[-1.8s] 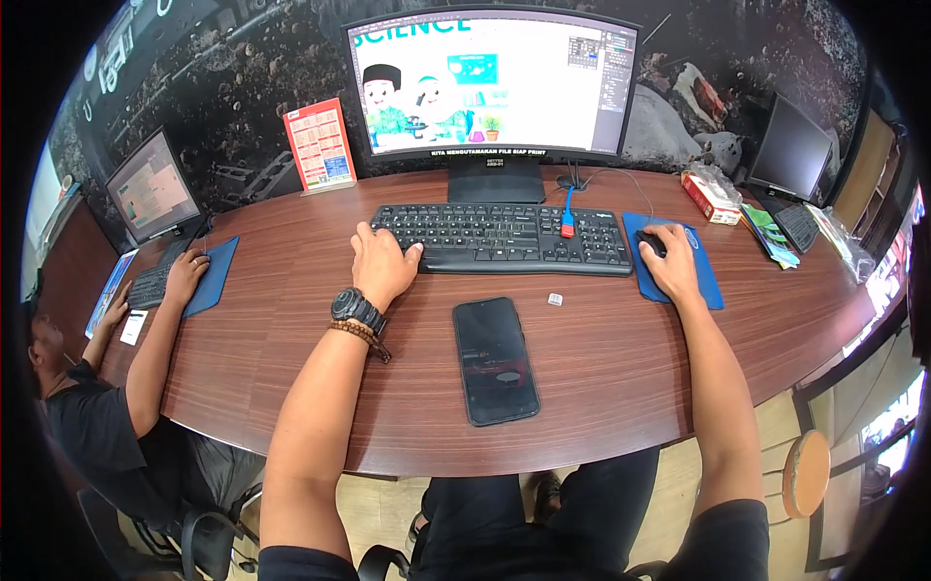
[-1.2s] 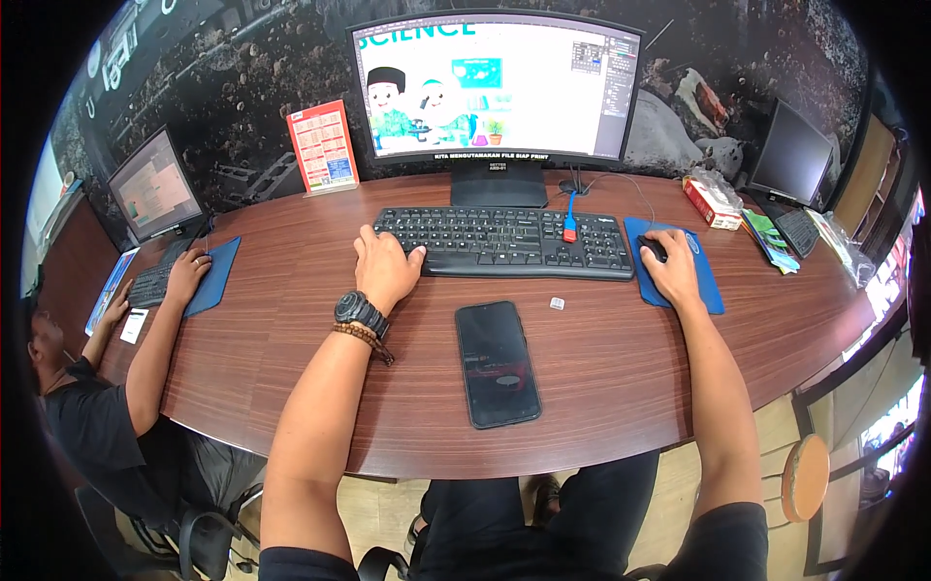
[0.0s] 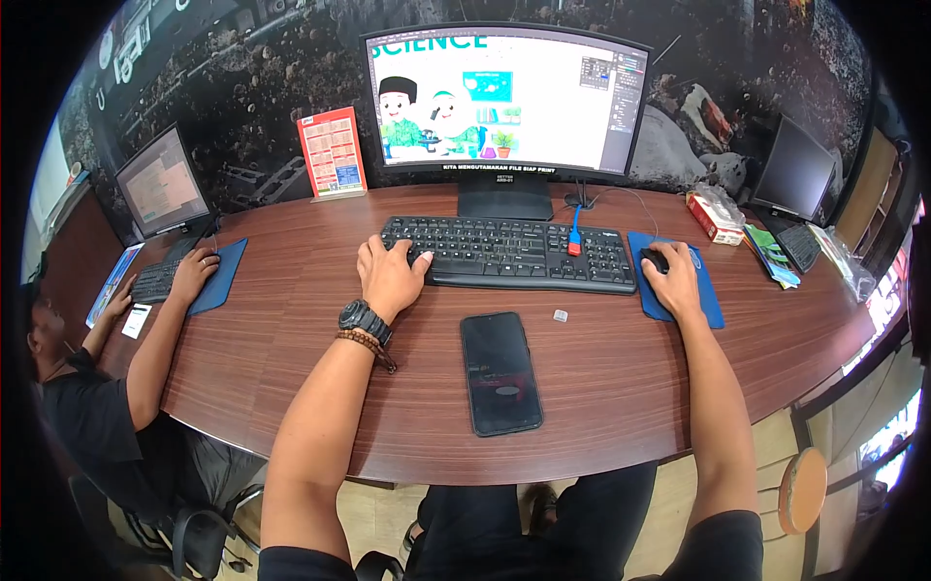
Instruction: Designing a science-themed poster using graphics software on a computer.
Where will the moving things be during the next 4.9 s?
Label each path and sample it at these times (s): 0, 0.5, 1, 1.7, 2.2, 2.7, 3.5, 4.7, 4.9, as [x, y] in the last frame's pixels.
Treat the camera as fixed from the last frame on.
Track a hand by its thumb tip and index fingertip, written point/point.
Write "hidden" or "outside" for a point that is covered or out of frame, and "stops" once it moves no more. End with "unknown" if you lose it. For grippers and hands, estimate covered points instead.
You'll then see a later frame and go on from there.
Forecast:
left hand: [426, 258]/[406, 245] [398, 259]/[404, 240] [416, 257]/[412, 237] [521, 268]/[501, 236] [542, 271]/[515, 248] [510, 258]/[489, 229] [398, 255]/[394, 234] unknown

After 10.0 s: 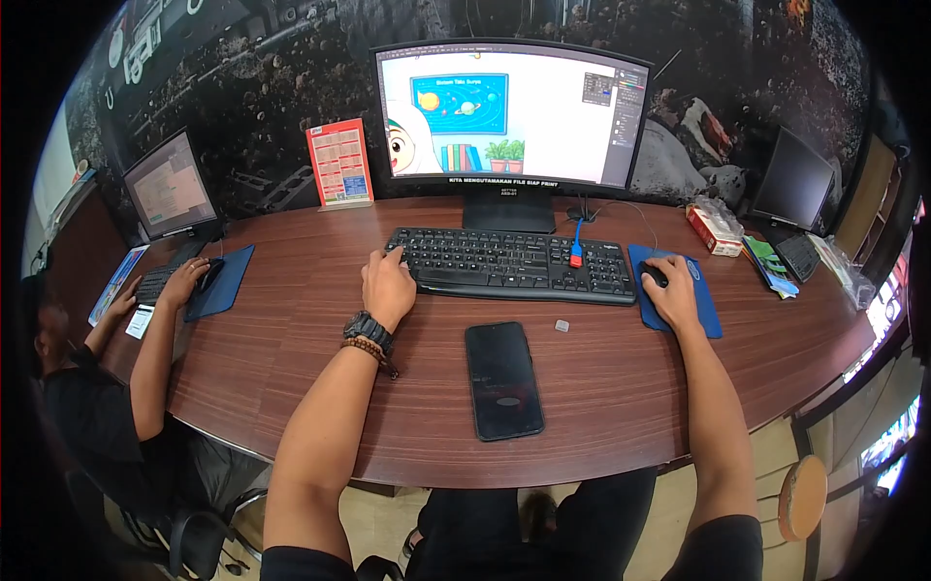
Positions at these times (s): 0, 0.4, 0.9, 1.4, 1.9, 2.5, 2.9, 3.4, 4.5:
left hand: [403, 266]/[401, 247] [402, 265]/[398, 249] [401, 266]/[401, 248] [402, 267]/[401, 248] [424, 265]/[426, 255] [429, 269]/[405, 267] [430, 270]/[405, 268] [429, 269]/[406, 271] [436, 271]/[434, 259]

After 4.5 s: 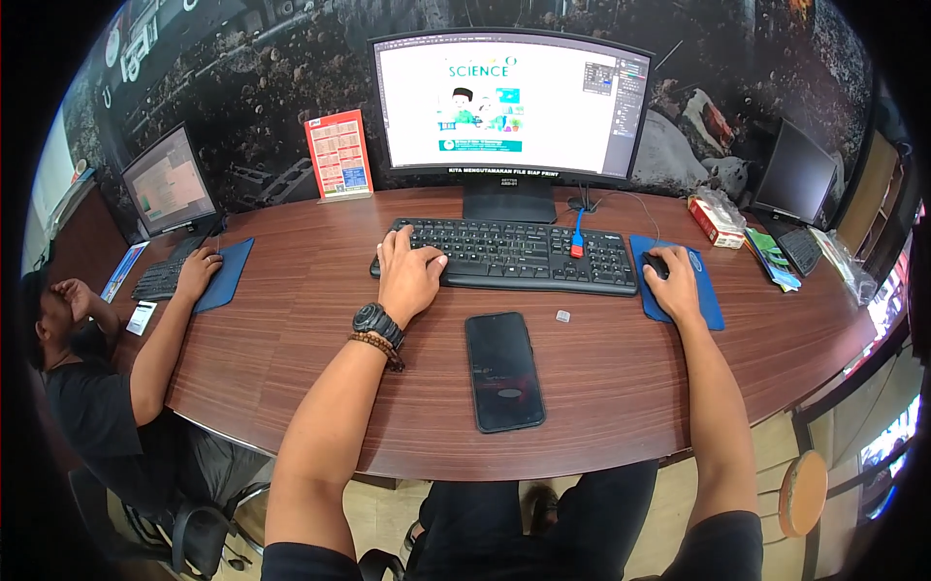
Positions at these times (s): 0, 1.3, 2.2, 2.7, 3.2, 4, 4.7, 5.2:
left hand: [436, 262]/[434, 250] [441, 255]/[412, 243] [449, 265]/[419, 238] [450, 267]/[420, 240] unknown

